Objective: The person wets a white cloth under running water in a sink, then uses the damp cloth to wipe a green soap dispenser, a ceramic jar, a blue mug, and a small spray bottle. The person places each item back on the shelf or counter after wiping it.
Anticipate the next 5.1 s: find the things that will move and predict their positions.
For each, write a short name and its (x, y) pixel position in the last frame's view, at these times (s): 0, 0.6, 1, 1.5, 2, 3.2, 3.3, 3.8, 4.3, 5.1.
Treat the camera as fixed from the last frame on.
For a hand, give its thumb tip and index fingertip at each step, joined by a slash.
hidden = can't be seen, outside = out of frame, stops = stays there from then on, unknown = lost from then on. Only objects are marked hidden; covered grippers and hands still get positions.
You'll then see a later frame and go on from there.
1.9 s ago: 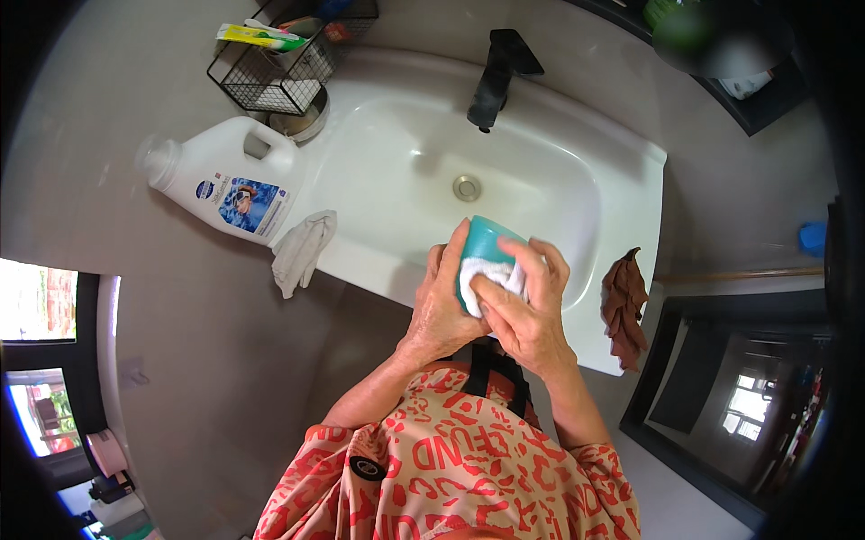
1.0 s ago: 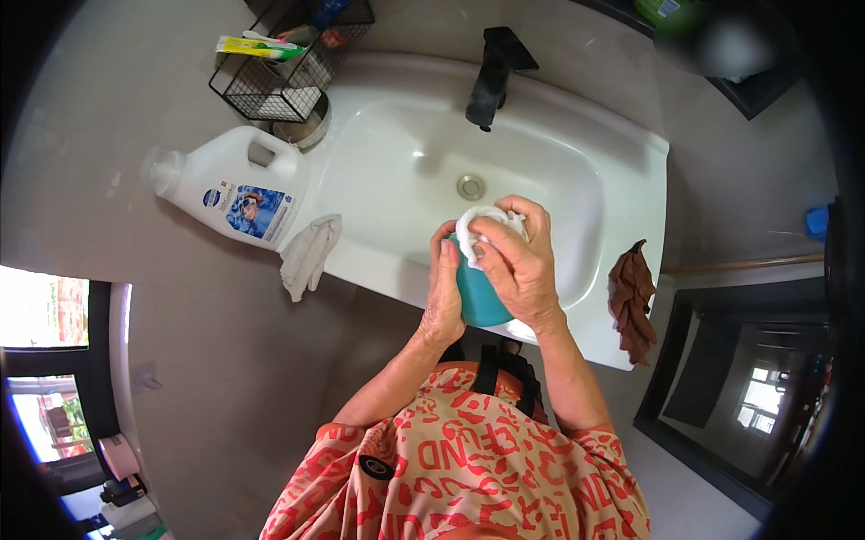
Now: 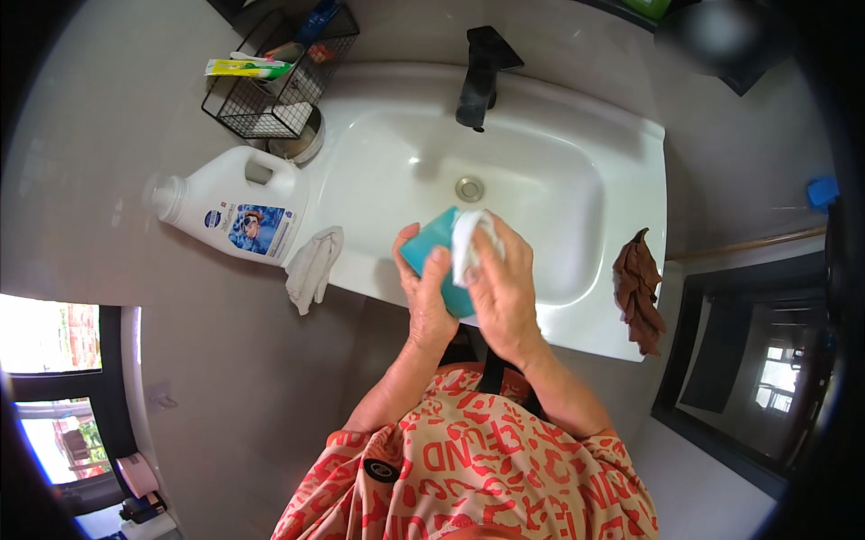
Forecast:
teal smiley-face mug: (443, 259) (427, 231) (428, 224) (447, 227) (446, 205) (440, 270) (455, 285) (462, 298) (428, 242) (427, 213)
white wiping cloth: (472, 240) (480, 223) (437, 258) (494, 214) (454, 237) (502, 221) (473, 213) (533, 233) (510, 262) (476, 287)
left hand: (435, 248)/(416, 227) (385, 230)/(435, 214) (378, 229)/(434, 222) (402, 215)/(454, 207) (418, 200)/(464, 204) (405, 257)/(456, 203) (418, 269)/(470, 224) (445, 289)/(476, 234) (451, 257)/(423, 198) (472, 240)/(394, 192)
right hand: (469, 270)/(478, 227) (473, 255)/(484, 212) (435, 287)/(441, 255) (496, 232)/(501, 197) (468, 251)/(456, 224) (508, 209)/(493, 199) (482, 215)/(475, 202) (535, 195)/(528, 196) (530, 226)/(518, 219) (483, 224)/(462, 233)

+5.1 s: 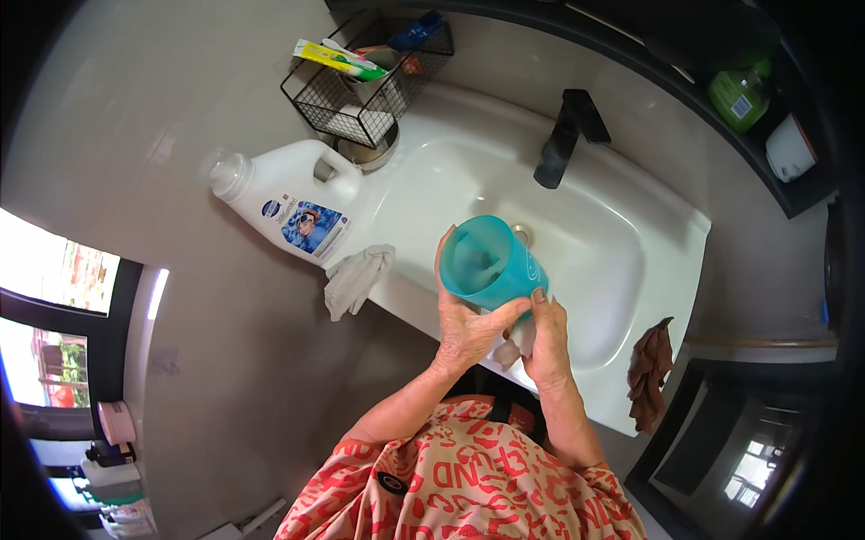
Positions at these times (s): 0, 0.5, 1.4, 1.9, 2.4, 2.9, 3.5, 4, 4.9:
teal smiley-face mug: (492, 266) (503, 255) (379, 3) outside outside outside stops
white wiping cloth: (516, 343) (524, 331) (489, 270) (497, 290) (500, 290) (495, 287) (514, 299) (553, 278) (509, 206)
small clear spray bottle with yellow liquid: hidden outside outside outside outside outside outside (468, 91) (485, 215)
left hand: (526, 302)/(462, 234) (535, 292)/(471, 221) (429, 17)/outside outside outside outside outside (469, 106)/(467, 81) (476, 223)/(489, 203)
right hand: (539, 289)/(514, 289) (540, 289)/(513, 283) (495, 266)/(493, 266) (502, 283)/(500, 286) (505, 279)/(506, 278) (499, 282)/(499, 281) (517, 294)/(517, 291) (562, 271)/(570, 255) (513, 218)/(516, 178)

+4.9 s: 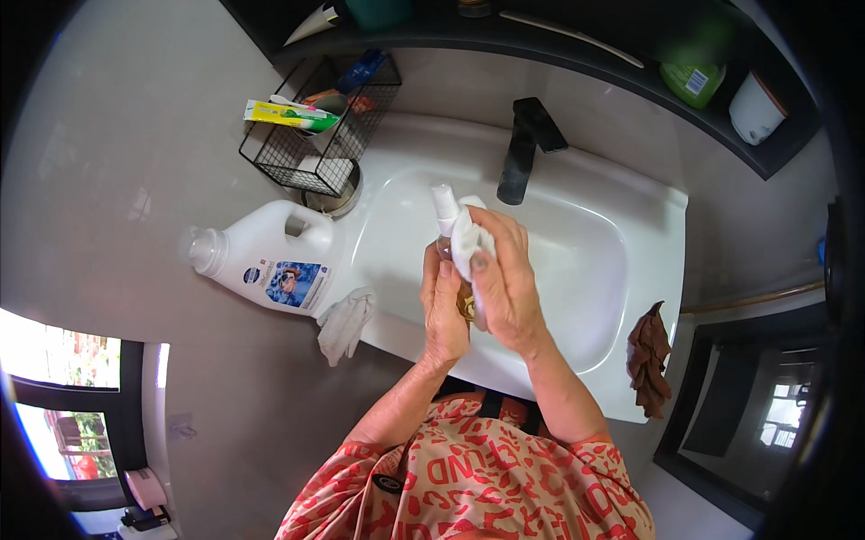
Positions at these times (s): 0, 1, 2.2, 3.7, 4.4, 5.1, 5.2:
white wiping cloth: (470, 243) (479, 281) (506, 268) (531, 274) (530, 306) (514, 281) (512, 284)
small clear spray bottle with yellow liquid: (453, 250) (456, 251) (479, 288) (507, 297) (519, 274) (497, 265) (494, 259)
left hand: (443, 261)/(455, 236) (430, 248)/(437, 221) (472, 291)/(480, 256) (500, 283)/(503, 260) (499, 271)/(516, 270) (482, 261)/(493, 255) (489, 256)/(490, 247)
right hand: (475, 254)/(473, 213) (468, 302)/(485, 261) (492, 269)/(492, 250) (523, 275)/(515, 259) (525, 322)/(549, 277) (509, 305)/(526, 256) (494, 317)/(521, 271)

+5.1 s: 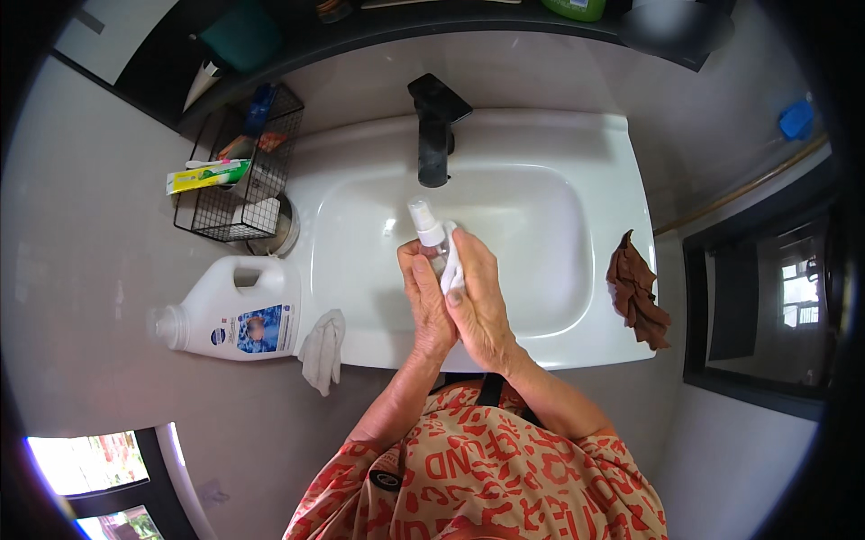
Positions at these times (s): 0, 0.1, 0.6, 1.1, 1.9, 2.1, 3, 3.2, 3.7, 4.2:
white wiping cloth: (451, 265) (452, 268) (475, 278) (444, 260) (465, 297) (460, 289) (419, 304) (428, 316) (409, 272) (409, 267)
small clear spray bottle with yellow liquid: (435, 252) (431, 248) (437, 253) (424, 260) (408, 269) (400, 276) (384, 299) (377, 292) (376, 256) (385, 250)
left hand: (416, 254)/(431, 243) (421, 247)/(425, 236) (434, 250)/(435, 217) (431, 262)/(425, 226) (419, 267)/(397, 242) (432, 277)/(386, 249) (414, 316)/(368, 251) (403, 303)/(363, 247) (366, 264)/(367, 224) (375, 259)/(377, 223)
right hand: (452, 291)/(457, 235) (445, 306)/(457, 252) (463, 282)/(472, 252) (450, 266)/(425, 243) (466, 277)/(449, 268) (456, 280)/(445, 279) (415, 306)/(396, 281) (425, 296)/(409, 295) (417, 287)/(413, 242) (411, 303)/(389, 284)

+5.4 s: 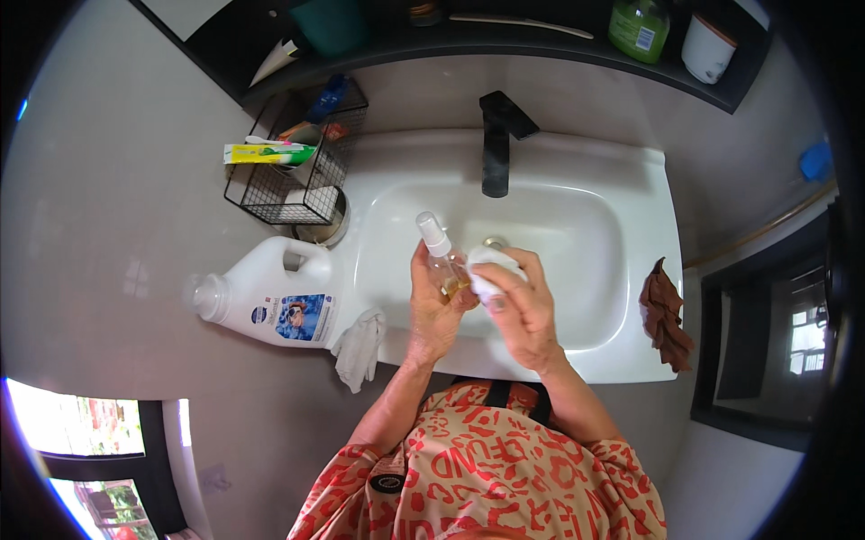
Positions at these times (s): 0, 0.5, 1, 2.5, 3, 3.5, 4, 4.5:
white wiping cloth: (491, 271) (493, 289) (459, 292) (493, 319) (507, 320) (510, 319) (511, 316) (419, 347)
small clear spray bottle with yellow liquid: (445, 261) (470, 272) (466, 257) (355, 35) (374, 10) stops
grayish-white rag: (358, 347) (358, 347) (358, 347) (358, 347) (358, 347) (358, 347) (358, 347) (368, 327)
left hand: (471, 285)/(430, 237) (489, 299)/(456, 241) (492, 302)/(452, 240) (391, 59)/(349, 39) (403, 14)/outside (405, 21)/(358, 19) (447, 311)/(433, 305) (378, 341)/(359, 326)
right hand: (483, 303)/(483, 269) (491, 259)/(478, 241) (471, 316)/(462, 288) (499, 306)/(484, 304) (513, 307)/(499, 302) (518, 301)/(503, 296) (511, 304)/(503, 292) (435, 356)/(422, 338)

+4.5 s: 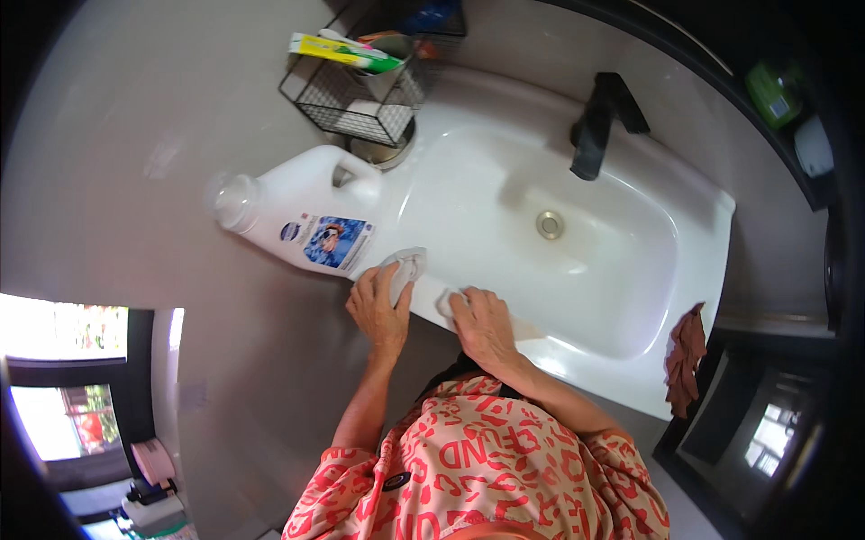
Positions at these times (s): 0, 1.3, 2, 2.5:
white wiping cloth: (449, 305) (641, 421) (695, 243) (674, 200)
grayish-white rag: (403, 271) (604, 378) (627, 370) (627, 367)
left hand: (407, 287)/(392, 266) (574, 381)/(582, 364) (601, 377)/(608, 356) (601, 379)/(603, 358)
right hand: (461, 319)/(455, 297) (645, 415)/(648, 400) (675, 231)/(676, 209) (666, 210)/(664, 185)

